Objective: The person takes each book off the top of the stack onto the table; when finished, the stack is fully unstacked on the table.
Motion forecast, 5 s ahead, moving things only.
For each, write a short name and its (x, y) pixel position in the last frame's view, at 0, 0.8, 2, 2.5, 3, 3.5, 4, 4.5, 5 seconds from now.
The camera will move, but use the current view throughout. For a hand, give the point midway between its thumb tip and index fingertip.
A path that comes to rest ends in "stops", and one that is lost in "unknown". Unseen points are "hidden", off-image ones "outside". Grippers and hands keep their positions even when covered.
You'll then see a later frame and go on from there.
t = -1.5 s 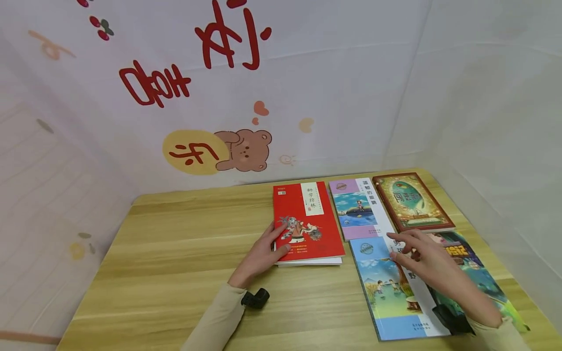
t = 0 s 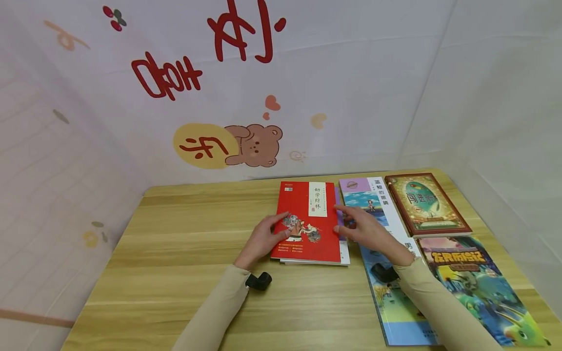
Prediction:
red book: (307, 221) (287, 222) (234, 216) (207, 214) (189, 217) (183, 220) stops
left hand: (289, 223) (264, 219) (205, 217) (178, 217) (160, 220) (155, 220) (157, 223) stops

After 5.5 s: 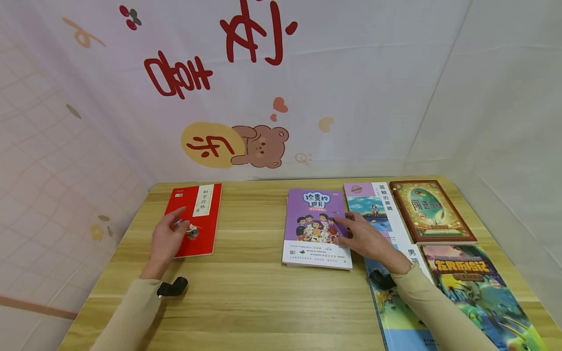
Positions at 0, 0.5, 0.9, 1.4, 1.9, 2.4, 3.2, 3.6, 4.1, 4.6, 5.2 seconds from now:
purple book with cartoon family: (317, 227) (317, 227) (317, 227) (317, 227) (316, 226) (308, 228) (297, 221) (284, 215) (270, 208) (257, 206) (249, 212)
left hand: (183, 216) (218, 217) (246, 222) (274, 231) (287, 229) (285, 228) (274, 221) (261, 214) (245, 208) (230, 206) (224, 211)
right hand: (335, 229) (335, 229) (335, 229) (335, 229) (333, 229) (326, 231) (327, 222) (325, 235) stops

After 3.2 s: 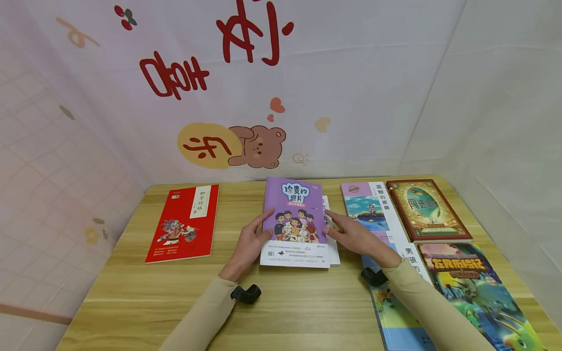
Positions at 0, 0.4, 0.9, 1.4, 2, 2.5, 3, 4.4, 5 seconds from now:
purple book with cartoon family: (295, 221) (282, 215) (268, 209) (255, 206) (247, 213) (248, 216) stops
pink book with colorful illustration: (333, 244) (333, 244) (333, 244) (333, 244) (333, 244) (333, 244) (333, 244) (315, 237) (315, 237)
left hand: (272, 221) (259, 215) (243, 209) (228, 207) (222, 212) (224, 215) (224, 215) (285, 237) (290, 231)
right hand: (325, 222) (323, 235) stops

